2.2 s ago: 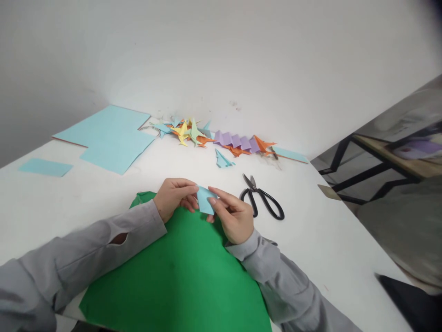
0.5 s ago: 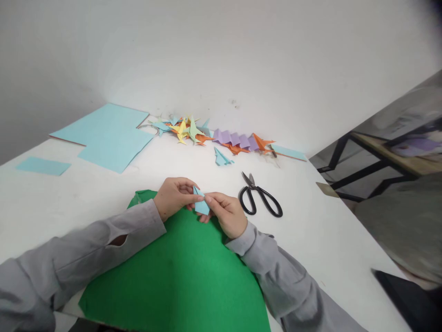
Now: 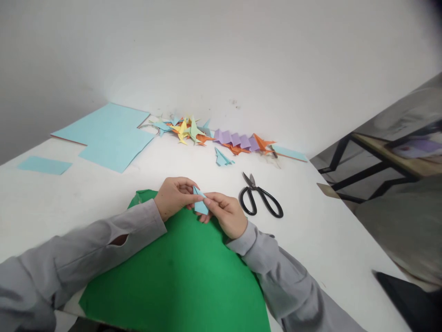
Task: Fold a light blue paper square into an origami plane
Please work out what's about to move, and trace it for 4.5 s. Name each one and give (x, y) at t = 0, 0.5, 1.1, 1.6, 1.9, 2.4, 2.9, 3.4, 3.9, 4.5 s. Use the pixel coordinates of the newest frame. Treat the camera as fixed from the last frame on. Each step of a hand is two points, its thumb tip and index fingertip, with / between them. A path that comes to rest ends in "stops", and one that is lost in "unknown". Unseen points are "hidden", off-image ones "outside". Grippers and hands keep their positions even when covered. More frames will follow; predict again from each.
left hand: (208, 198)/(200, 191) (205, 190)/(200, 193) (207, 194)/(200, 195) (206, 196)/(199, 195) (206, 197)/(201, 198) (207, 194)/(200, 201) (210, 194)/(200, 201) (208, 197)/(201, 201) (206, 196)/(200, 199) (209, 200)/(204, 202)
right hand: (203, 199)/(195, 200) (203, 199)/(195, 201) (202, 200)/(198, 203) (203, 199)/(198, 204) (203, 200)/(199, 206) (204, 199)/(200, 206) (205, 198)/(202, 207) (203, 200)/(202, 208) (210, 204)/(200, 202) (208, 194)/(208, 198)

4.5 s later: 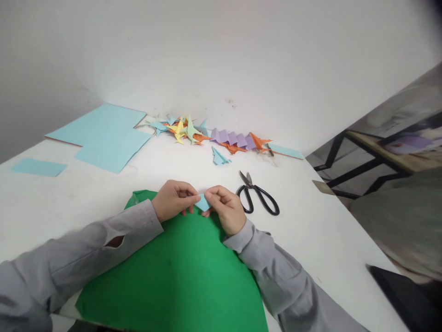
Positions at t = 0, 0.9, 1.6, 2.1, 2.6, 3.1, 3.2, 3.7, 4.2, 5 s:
left hand: (205, 199)/(200, 202) (198, 203)/(200, 202) (205, 204)/(198, 213) (202, 203)/(196, 212) (198, 204)/(199, 210) (199, 203)/(201, 210) (199, 202)/(201, 210) (197, 199)/(196, 206) (194, 197)/(196, 206) (205, 198)/(197, 205)

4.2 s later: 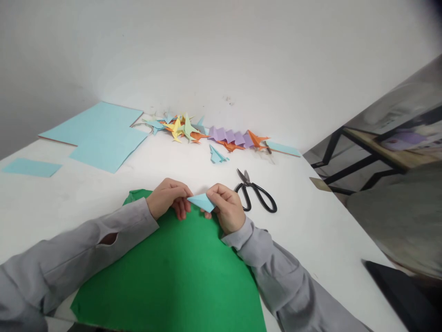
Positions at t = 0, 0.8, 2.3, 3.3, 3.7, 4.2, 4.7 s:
left hand: (191, 195)/(193, 205) (202, 196)/(194, 203) (201, 194)/(203, 191) (199, 193)/(201, 191) (200, 192)/(201, 189) (197, 193)/(200, 191) (203, 195)/(200, 198)
right hand: (206, 190)/(207, 198) (204, 191)/(203, 194) (202, 196)/(201, 186) (202, 197)/(200, 186) (204, 193)/(201, 189) (205, 194)/(201, 188) (203, 196)/(198, 191)

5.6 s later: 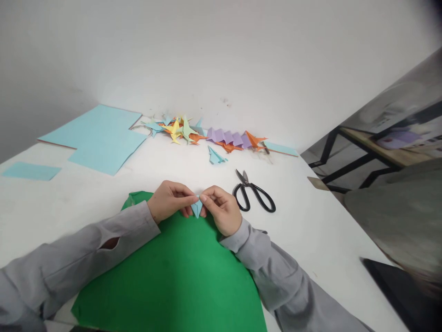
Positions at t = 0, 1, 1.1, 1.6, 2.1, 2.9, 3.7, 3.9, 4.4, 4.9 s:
left hand: (202, 200)/(196, 203) (202, 201)/(194, 208) (203, 202)/(196, 205) (202, 195)/(194, 203) (203, 204)/(196, 207) (202, 213)/(190, 216) (204, 208)/(197, 212) (203, 211)/(197, 217) (204, 210)/(199, 211) (205, 215)/(202, 220)
right hand: (200, 195)/(201, 201) (198, 197)/(200, 203) (199, 195)/(200, 201) (198, 195)/(200, 200) (199, 195)/(203, 205) (193, 202)/(198, 211) (201, 194)/(204, 207) (198, 198)/(202, 211) (200, 194)/(202, 207) (194, 201)/(198, 213)

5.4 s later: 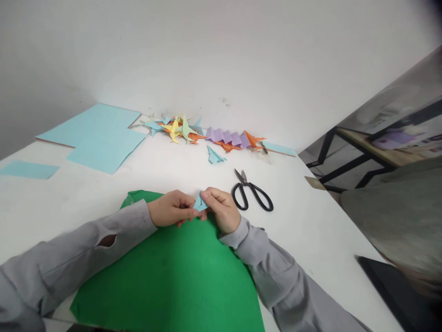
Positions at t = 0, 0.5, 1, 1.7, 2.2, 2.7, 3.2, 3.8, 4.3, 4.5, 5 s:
light blue folded paper: (200, 203) (200, 201) (197, 189) (193, 203) (200, 201) (199, 205) (199, 202) (194, 183) (196, 183) (195, 181) (193, 185)
left hand: (202, 214)/(189, 219) (202, 210)/(194, 214) (200, 192)/(191, 199) (197, 198)/(198, 186) (199, 204)/(200, 195) (199, 199)/(192, 199) (199, 198)/(199, 195) (193, 180)/(186, 180) (196, 174)/(191, 177) (192, 173)/(185, 176) (194, 173)/(186, 177)
right hand: (200, 192)/(201, 205) (203, 188)/(203, 203) (197, 197)/(201, 185) (200, 191)/(197, 200) (205, 186)/(201, 200) (200, 188)/(199, 201) (203, 188)/(205, 197) (188, 186)/(199, 178) (200, 183)/(202, 175) (199, 184)/(203, 175) (195, 188)/(193, 182)

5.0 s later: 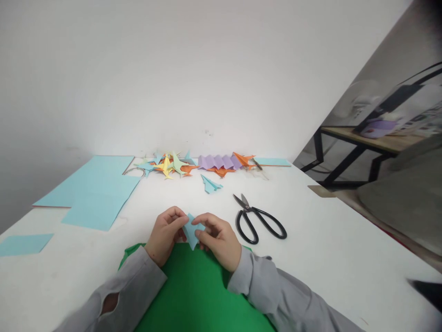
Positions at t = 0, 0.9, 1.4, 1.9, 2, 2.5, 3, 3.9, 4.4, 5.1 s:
left hand: (191, 217)/(184, 221) (203, 233)/(195, 234) (199, 236)/(196, 223) (195, 227)/(193, 222) (195, 226)/(193, 221) (197, 228)/(194, 220) (200, 236)/(192, 223) (194, 223)/(196, 217) (197, 229)/(197, 224) (195, 223)/(191, 221)
right hand: (196, 233)/(193, 226) (203, 225)/(198, 220) (201, 224)/(194, 220) (199, 231)/(193, 220) (197, 231)/(192, 219) (197, 224)/(193, 220) (197, 221)/(200, 226) (198, 226)/(198, 217) (199, 229)/(200, 223) (196, 225)/(199, 224)

